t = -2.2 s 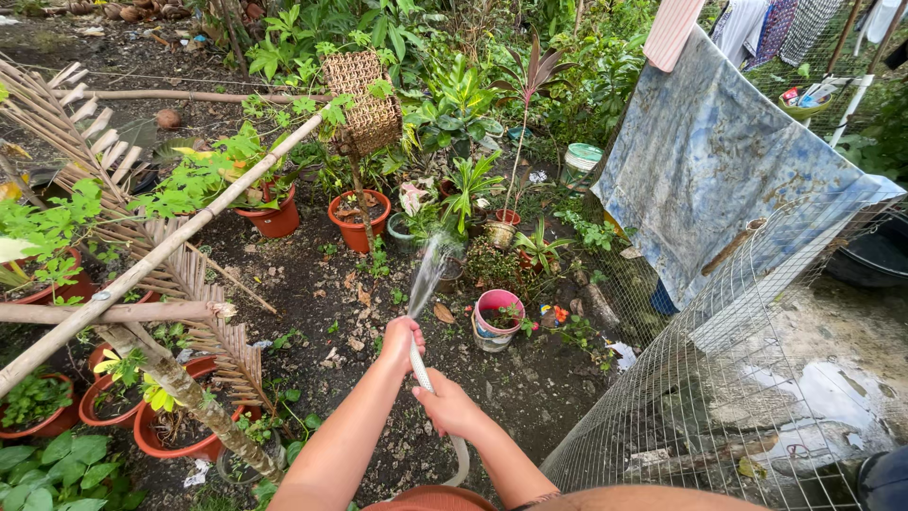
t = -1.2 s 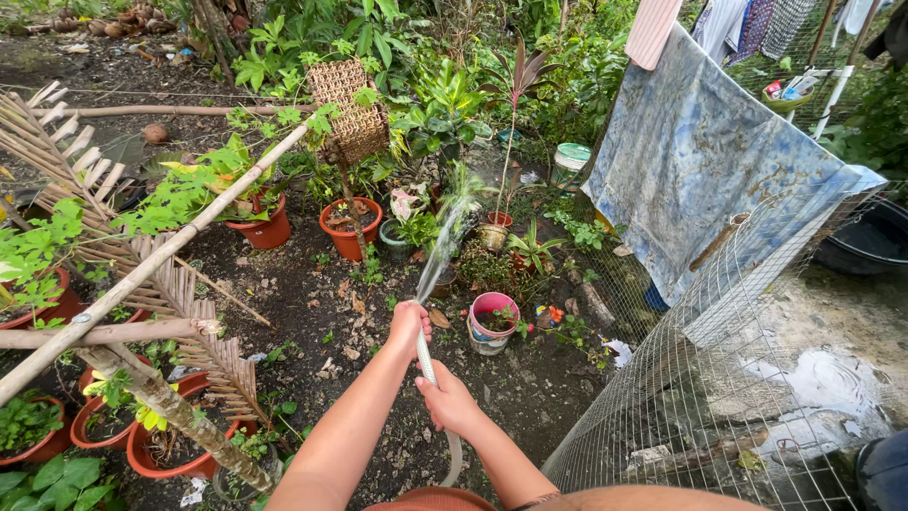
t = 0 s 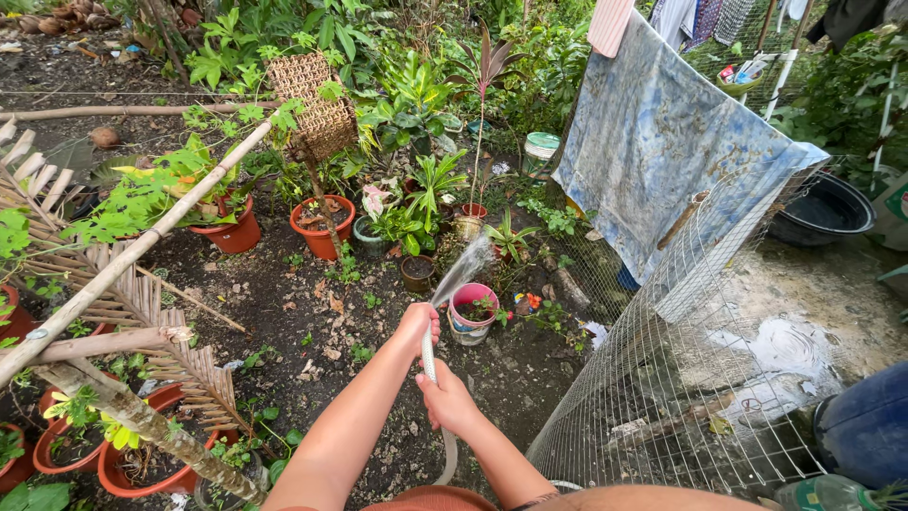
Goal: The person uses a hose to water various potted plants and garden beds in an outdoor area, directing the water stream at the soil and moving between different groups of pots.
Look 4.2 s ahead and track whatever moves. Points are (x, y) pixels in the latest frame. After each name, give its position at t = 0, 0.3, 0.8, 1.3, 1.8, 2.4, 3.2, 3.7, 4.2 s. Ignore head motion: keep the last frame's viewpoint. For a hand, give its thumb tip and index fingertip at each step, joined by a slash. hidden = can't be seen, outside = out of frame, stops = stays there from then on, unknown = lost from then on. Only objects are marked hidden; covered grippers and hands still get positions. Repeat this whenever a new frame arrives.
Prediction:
pale grey garden hose: (450, 440) (447, 438) (441, 438) (442, 418) (453, 348) (446, 298) (429, 276) (427, 271) (421, 257)
left hand: (435, 312)/(433, 316) (439, 309)/(436, 312) (430, 309)/(429, 313) (432, 279)/(432, 284) (463, 209)/(457, 194) (476, 141)/(471, 124) (447, 129)/(442, 114) (436, 123)/(430, 109) (434, 101)/(427, 82)
right hand: (421, 377)/(419, 365) (423, 373)/(421, 361) (414, 374)/(413, 362) (417, 352)/(415, 339) (437, 281)/(436, 266) (442, 218)/(439, 204) (416, 201)/(416, 189) (410, 194)/(410, 184) (406, 178)/(404, 168)

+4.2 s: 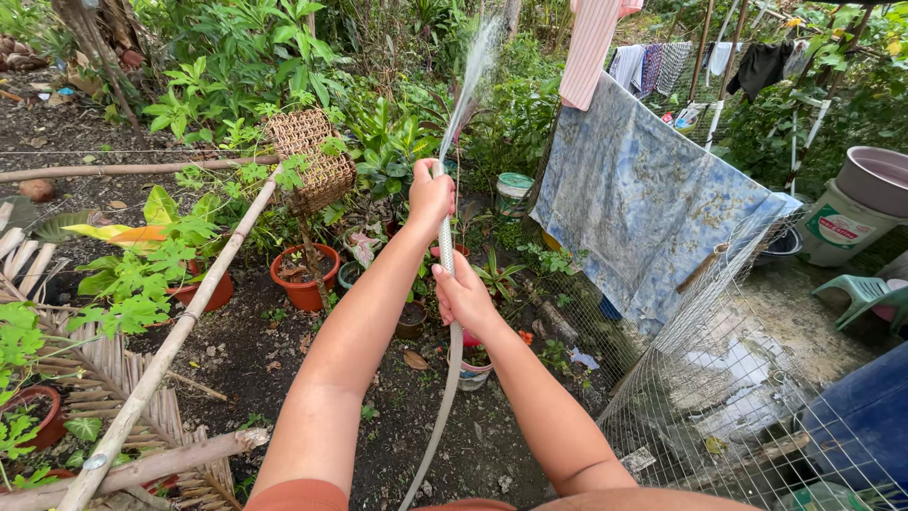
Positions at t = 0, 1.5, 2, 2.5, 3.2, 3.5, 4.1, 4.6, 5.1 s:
pale grey garden hose: (455, 342) (461, 373) (457, 368) (455, 366) (448, 374) (447, 385) (454, 404) (479, 413) (494, 422)
left hand: (449, 183)/(439, 164) (455, 229)/(451, 220) (445, 215)/(436, 199) (439, 206)/(428, 185) (427, 220)/(417, 205) (422, 235)/(413, 222) (423, 257)/(413, 247) (440, 270)/(430, 264) (452, 279)/(441, 271)
right hand: (437, 266)/(430, 254) (439, 302)/(435, 292) (435, 296)/(429, 282) (432, 294)/(425, 280) (423, 302)/(416, 292) (420, 315)/(413, 304) (430, 337)/(421, 325) (459, 349)/(449, 338) (478, 358)/(465, 347)

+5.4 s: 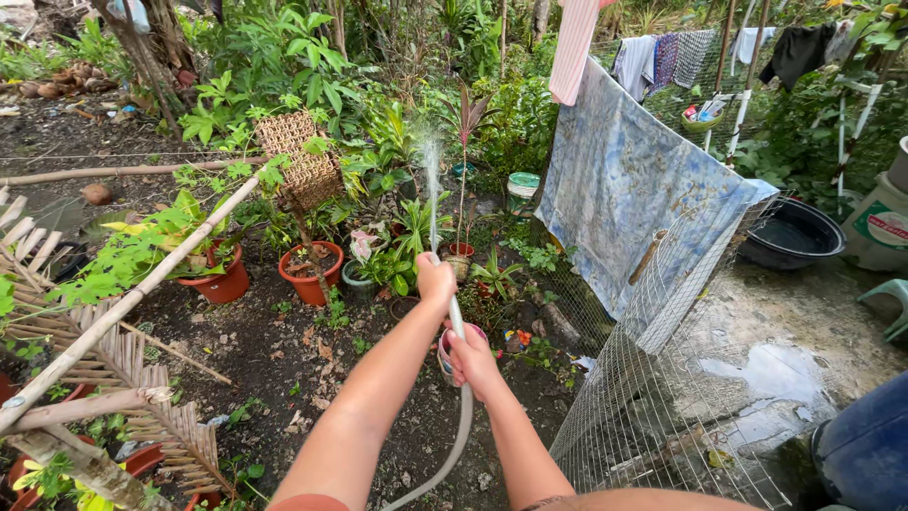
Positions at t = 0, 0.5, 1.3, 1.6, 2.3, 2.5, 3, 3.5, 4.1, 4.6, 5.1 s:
pale grey garden hose: (467, 397) (524, 413) (522, 402) (523, 402) (522, 402) (522, 402) (511, 416) (463, 445) (419, 444) (394, 437) (395, 393)
left hand: (443, 266)/(433, 257) (502, 284)/(491, 277) (496, 268)/(482, 258) (497, 268)/(484, 259) (495, 269)/(482, 261) (494, 270)/(481, 263) (480, 281)/(471, 273) (403, 317)/(399, 315) (352, 332)/(351, 337) (337, 323)/(334, 324) (342, 296)/(344, 297)
right hand: (452, 333)/(444, 324) (513, 351)/(503, 343) (512, 334)/(502, 325) (512, 334)/(503, 326) (510, 335)/(501, 329) (509, 336)/(500, 331) (491, 350)/(483, 343) (411, 385)/(406, 368) (350, 395)/(347, 385) (329, 383)/(328, 374) (337, 345)/(341, 344)

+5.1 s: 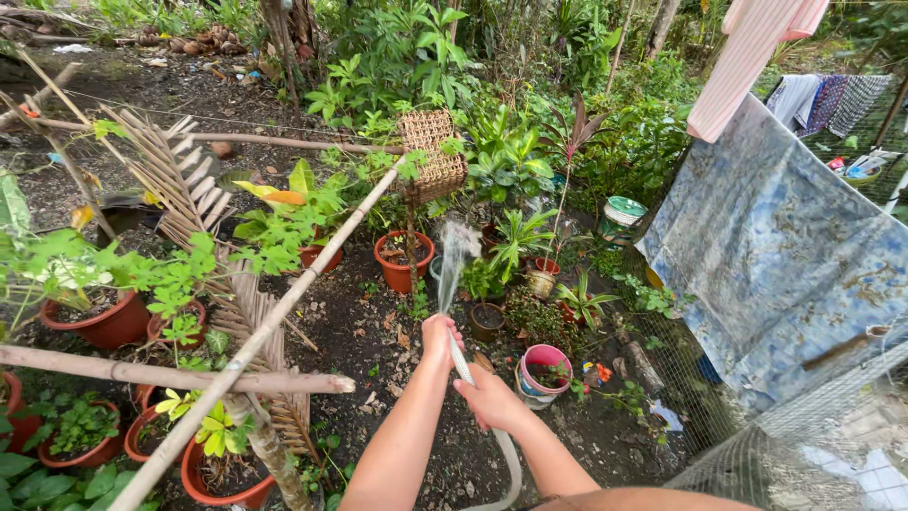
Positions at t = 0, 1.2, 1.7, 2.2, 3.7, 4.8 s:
pale grey garden hose: (505, 443) (494, 450) (513, 440) (533, 434) (544, 437) (546, 436)
left hand: (445, 318)/(447, 320) (451, 324)/(449, 323) (464, 311)/(461, 311) (479, 320)/(477, 319) (488, 323)/(482, 320) (499, 320)/(497, 323)
right hand: (457, 383)/(457, 380) (452, 386)/(449, 380) (475, 378)/(469, 371) (502, 375)/(492, 364) (511, 376)/(502, 370) (515, 375)/(506, 364)

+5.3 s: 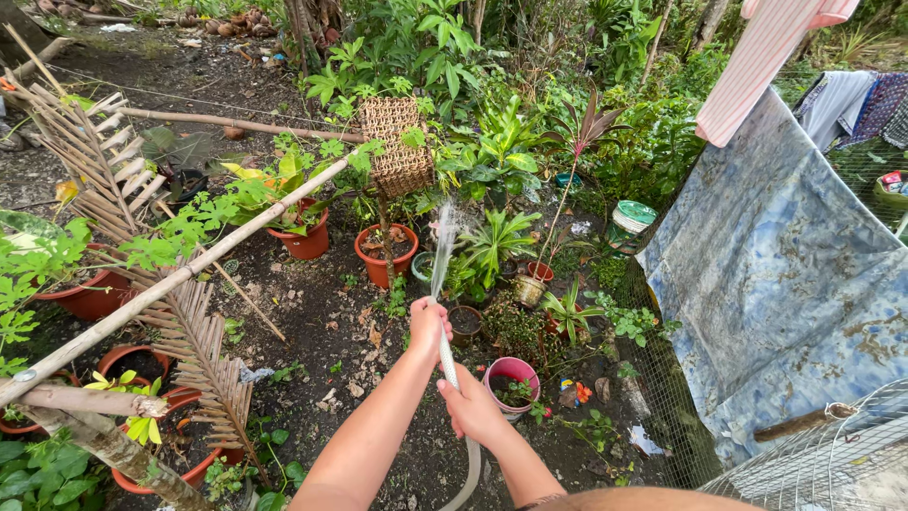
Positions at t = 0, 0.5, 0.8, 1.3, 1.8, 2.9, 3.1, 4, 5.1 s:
pale grey garden hose: (474, 450) (462, 384) (450, 342) (446, 334) (446, 339) (448, 348) (450, 348) (464, 351) (483, 362)
left hand: (442, 310)/(435, 301) (440, 232)/(431, 222) (427, 178)/(416, 164) (423, 161)/(409, 141) (419, 183)/(410, 172) (437, 191)/(427, 176) (440, 188)/(432, 173) (459, 205)/(455, 197) (473, 216)/(464, 206)
right hand: (440, 384)/(438, 366) (435, 313)/(434, 299) (423, 267)/(421, 250) (419, 256)/(419, 234) (416, 265)/(415, 248) (423, 274)/(423, 258) (426, 273)/(426, 256) (446, 279)/(444, 263) (468, 291)/(465, 278)

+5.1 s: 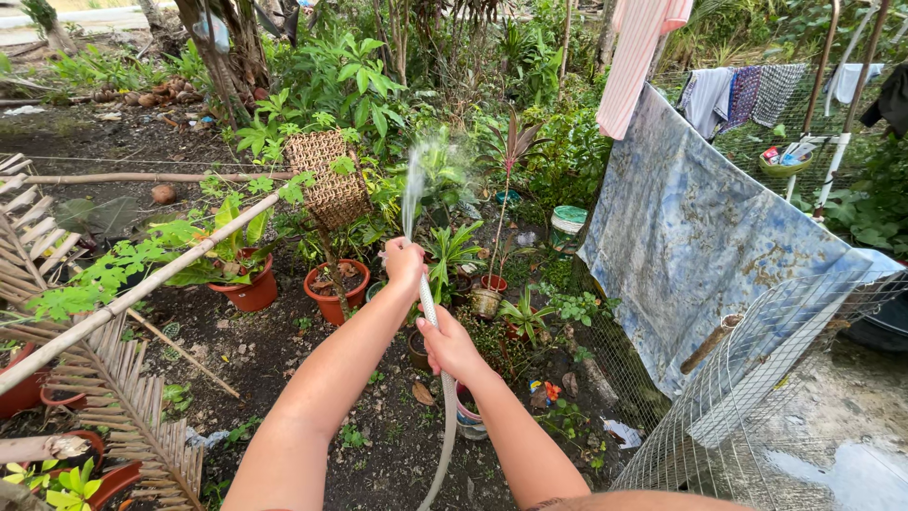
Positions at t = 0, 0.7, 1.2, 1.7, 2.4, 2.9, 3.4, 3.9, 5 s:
pale grey garden hose: (450, 389) (407, 371) (407, 368) (419, 374) (443, 390) (441, 386) (430, 361) (408, 375) (308, 398)
left hand: (418, 250)/(408, 242) (353, 225)/(339, 214) (358, 227)/(344, 218) (373, 235)/(359, 226) (394, 267)/(386, 264) (393, 263)/(384, 257) (375, 212)/(360, 201) (341, 215)/(326, 205) (250, 248)/(250, 253)
right hand: (421, 320)/(417, 309) (368, 304)/(365, 292) (367, 301)/(364, 290) (381, 307)/(378, 297) (405, 326)/(402, 320) (403, 323)/(400, 316) (388, 289)/(385, 278) (356, 303)/(354, 287) (222, 338)/(224, 322)

